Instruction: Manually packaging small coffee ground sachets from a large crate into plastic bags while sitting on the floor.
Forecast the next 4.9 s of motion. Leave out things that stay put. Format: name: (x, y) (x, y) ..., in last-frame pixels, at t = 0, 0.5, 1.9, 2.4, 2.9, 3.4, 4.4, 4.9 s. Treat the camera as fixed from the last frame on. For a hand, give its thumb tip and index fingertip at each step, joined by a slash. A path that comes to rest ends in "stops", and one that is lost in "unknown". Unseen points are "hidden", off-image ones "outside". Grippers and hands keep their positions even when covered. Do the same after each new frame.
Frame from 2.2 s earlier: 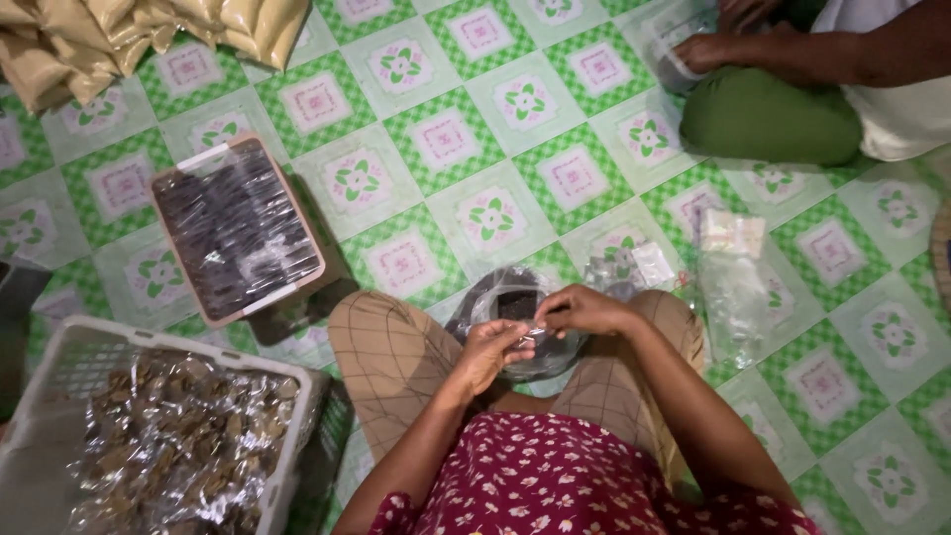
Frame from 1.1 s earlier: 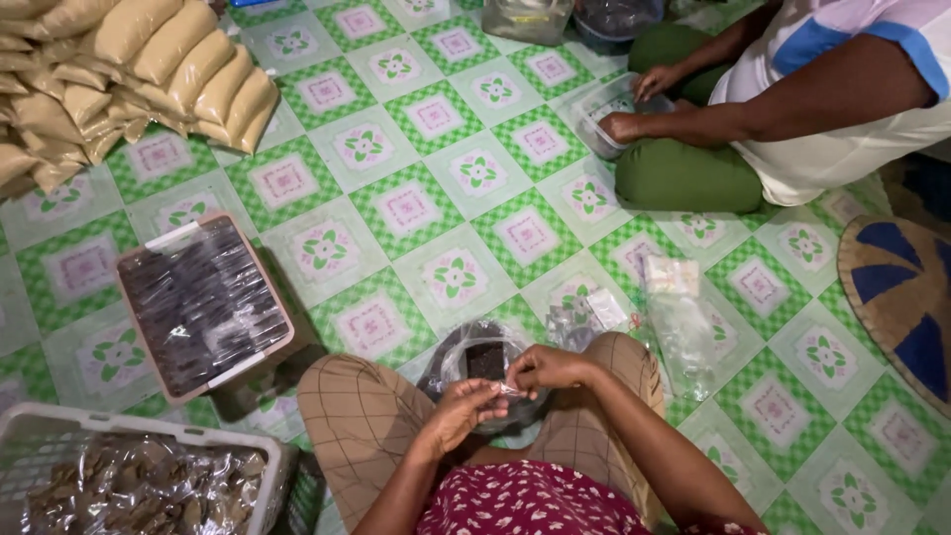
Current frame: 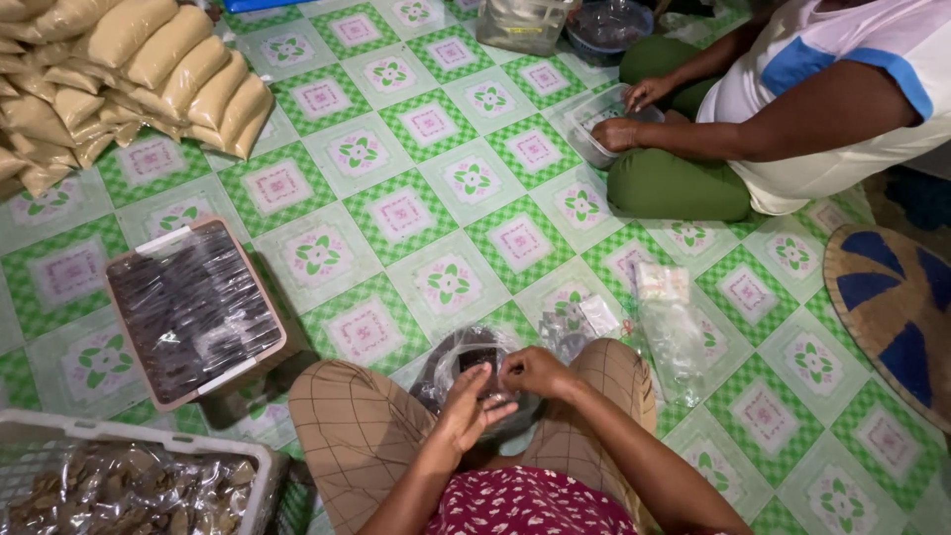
right hand: (502, 383)/(504, 387) (504, 387)/(499, 382) (509, 373)/(511, 377) (504, 381)/(504, 379) (515, 382)/(509, 370) (516, 382)/(510, 375) (513, 380)/(504, 371) (516, 372)/(509, 367)

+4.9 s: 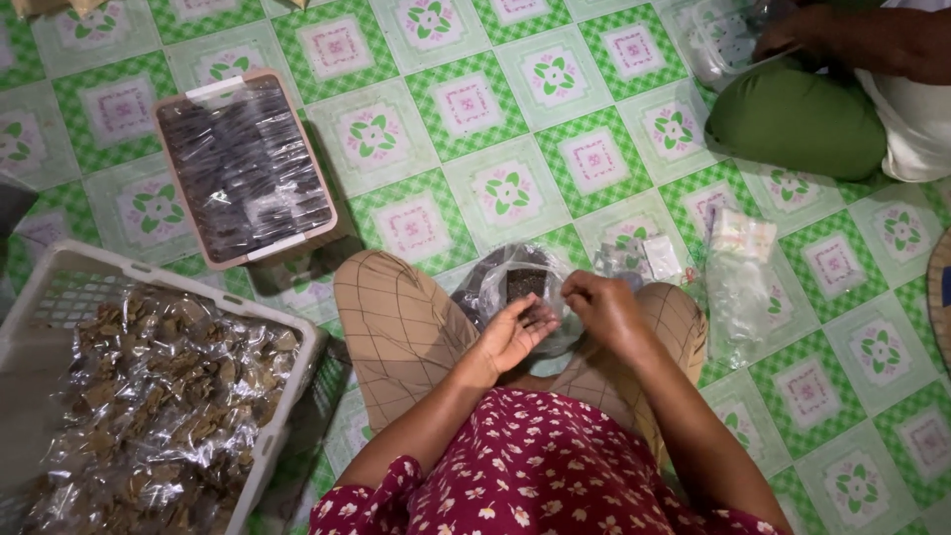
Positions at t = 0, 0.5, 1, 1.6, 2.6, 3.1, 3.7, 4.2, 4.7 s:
small clear plastic sachet: (541, 311) (550, 302) (583, 275) (611, 248) (607, 247) (604, 248) (608, 252) (597, 264) (605, 256)
left hand: (531, 292)/(537, 300) (534, 280)/(548, 282) (552, 272)/(567, 246) (611, 263)/(605, 219) (612, 257)/(606, 225) (597, 247)/(593, 239) (605, 255)/(604, 243) (575, 243)/(586, 237) (586, 241)/(586, 225)
right hand: (569, 302)/(563, 296) (559, 302)/(557, 295) (615, 274)/(610, 257) (630, 257)/(634, 233) (629, 247)/(629, 244) (628, 252)/(628, 245) (622, 251)/(622, 244) (624, 256)/(627, 250) (633, 258)/(630, 260)

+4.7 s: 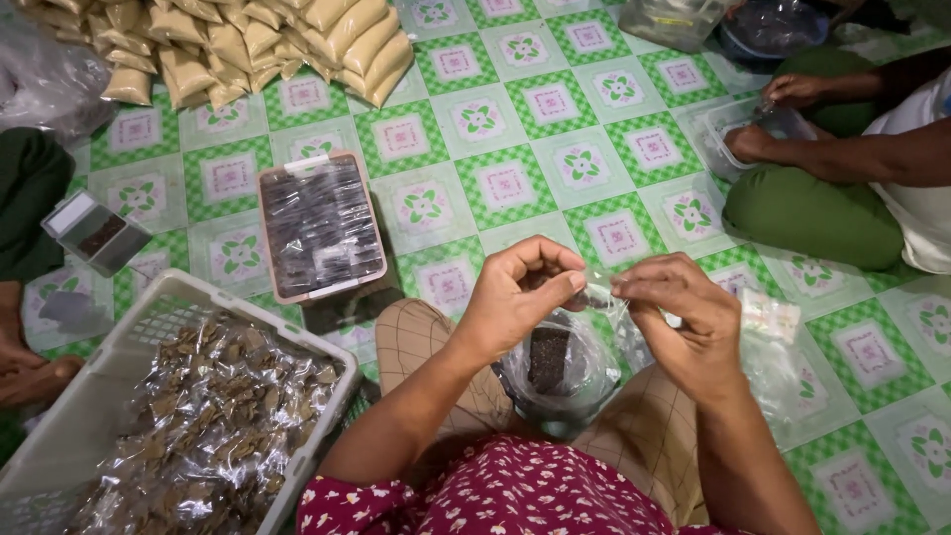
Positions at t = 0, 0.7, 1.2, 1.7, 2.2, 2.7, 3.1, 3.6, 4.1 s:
small clear plastic sachet: (597, 291) (602, 298) (569, 345) (566, 358) (546, 342) (556, 352) (555, 371) (578, 355) (515, 366)
left hand: (580, 277)/(581, 265) (598, 298)/(594, 252) (555, 348)/(558, 347) (552, 361)/(555, 359) (534, 337)/(538, 335) (553, 363)/(556, 332) (546, 364)/(548, 365) (472, 333)/(475, 336) (495, 364)/(500, 364)
right hand: (622, 295)/(617, 295) (613, 297)/(625, 279) (574, 349)/(576, 325) (571, 357)/(572, 351) (620, 334)/(617, 329) (577, 359)/(575, 354) (569, 378)/(566, 371) (599, 365)/(594, 357) (530, 377)/(527, 346)

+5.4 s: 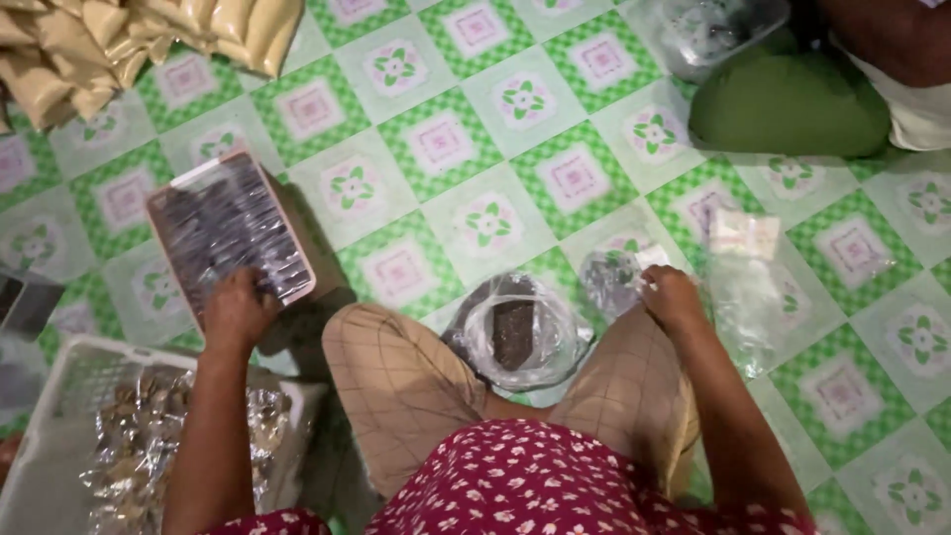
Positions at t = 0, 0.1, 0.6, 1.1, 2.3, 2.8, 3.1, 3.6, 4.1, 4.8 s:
small clear plastic sachet: hidden hidden hidden hidden hidden hidden hidden hidden (626, 276) (620, 300)
left hand: (270, 297)/(259, 281) (271, 287)/(262, 278) (268, 295)/(254, 263) (266, 309)/(258, 291) (391, 338)/(392, 318) (382, 347)/(382, 326) (396, 338)/(399, 314) (491, 317)/(499, 295) (552, 321)/(563, 307) (618, 296)/(617, 288)
right hand: (643, 289)/(642, 278) (630, 289)/(630, 284) (634, 278)/(636, 276) (639, 278)/(657, 266) (598, 300)/(595, 272) (613, 266)/(612, 256) (611, 265)/(610, 251) (618, 278)/(624, 274) (632, 292)/(626, 282) (612, 335)/(610, 320)

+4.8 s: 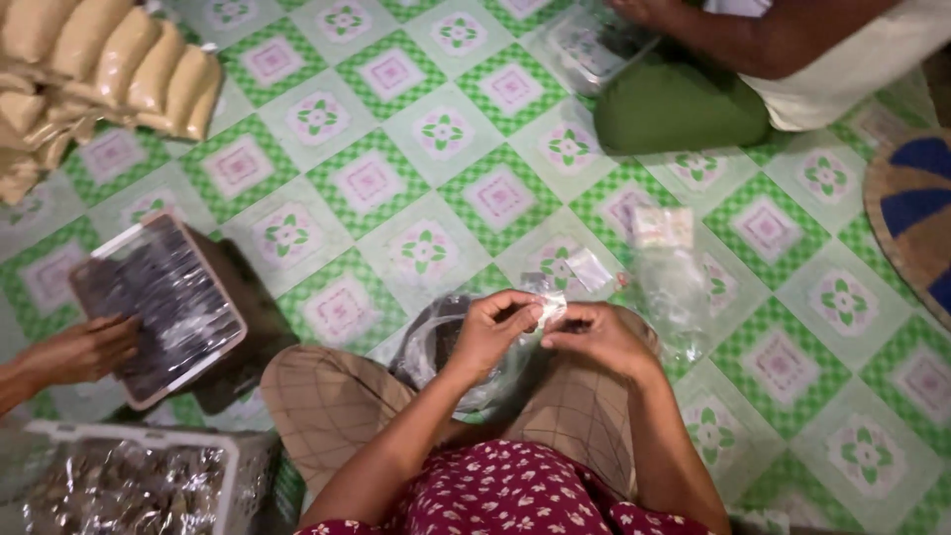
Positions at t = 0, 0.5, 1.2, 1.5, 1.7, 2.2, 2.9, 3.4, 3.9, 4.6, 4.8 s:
small clear plastic sachet: (547, 312) (516, 327) (465, 338) (471, 343) (469, 349) (436, 351) (425, 367) (435, 369) (436, 374) (413, 389) (390, 382)
left hand: (541, 308)/(541, 301) (508, 307)/(502, 315) (449, 326)/(448, 322) (464, 351)/(452, 323) (460, 355)/(449, 330) (433, 352)/(437, 351) (416, 358)/(421, 353) (423, 357)/(427, 353) (427, 362)/(432, 355) (405, 387)/(412, 379) (383, 375)/(393, 374)
right hand: (546, 347)/(543, 332) (537, 326)/(532, 329) (475, 347)/(475, 345) (481, 341)/(477, 339) (478, 355)/(476, 350) (465, 348)/(467, 335) (457, 363)/(462, 367) (458, 366)/(454, 372) (462, 369)/(466, 371) (477, 374)/(469, 372) (470, 368)/(464, 365)

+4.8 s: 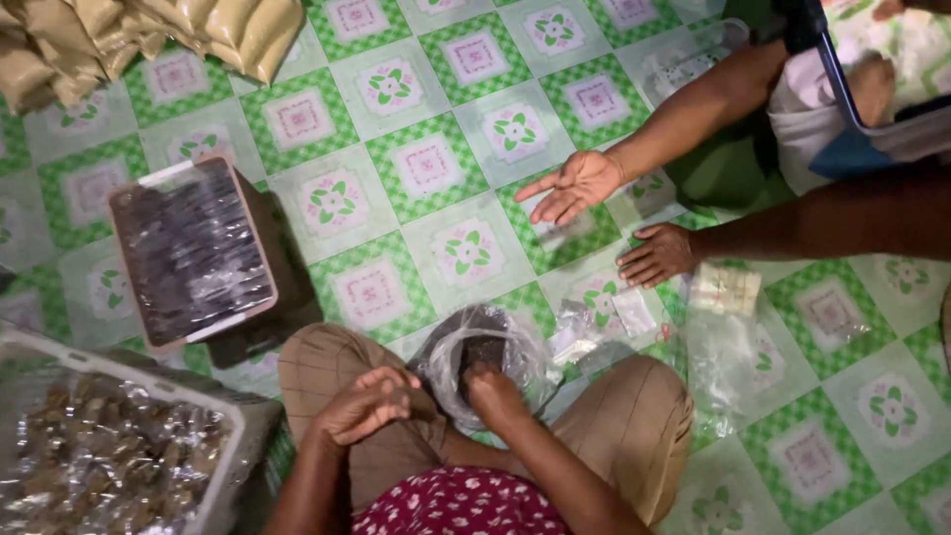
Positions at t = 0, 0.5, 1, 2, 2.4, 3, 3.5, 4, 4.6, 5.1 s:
small clear plastic sachet: (397, 394) (395, 389) (403, 385) (408, 385) (413, 379) (429, 376) (456, 378) (466, 382) stops
left hand: (391, 385)/(401, 385) (387, 374)/(396, 378) (392, 371)/(399, 376) (397, 372)/(404, 375) (407, 362)/(417, 361) (417, 361)/(424, 355) (442, 368)/(448, 358) (456, 372)/(463, 362) (461, 371)/(466, 361) (464, 370)/(470, 360)
right hand: (478, 388)/(473, 383) (475, 390)/(470, 381) (479, 399)/(469, 389) (479, 389)/(470, 382) (476, 382)/(472, 376) (491, 377)/(485, 366) (478, 384)/(470, 374) (489, 371)/(485, 365) (490, 374)/(486, 364) (487, 378)/(473, 366)

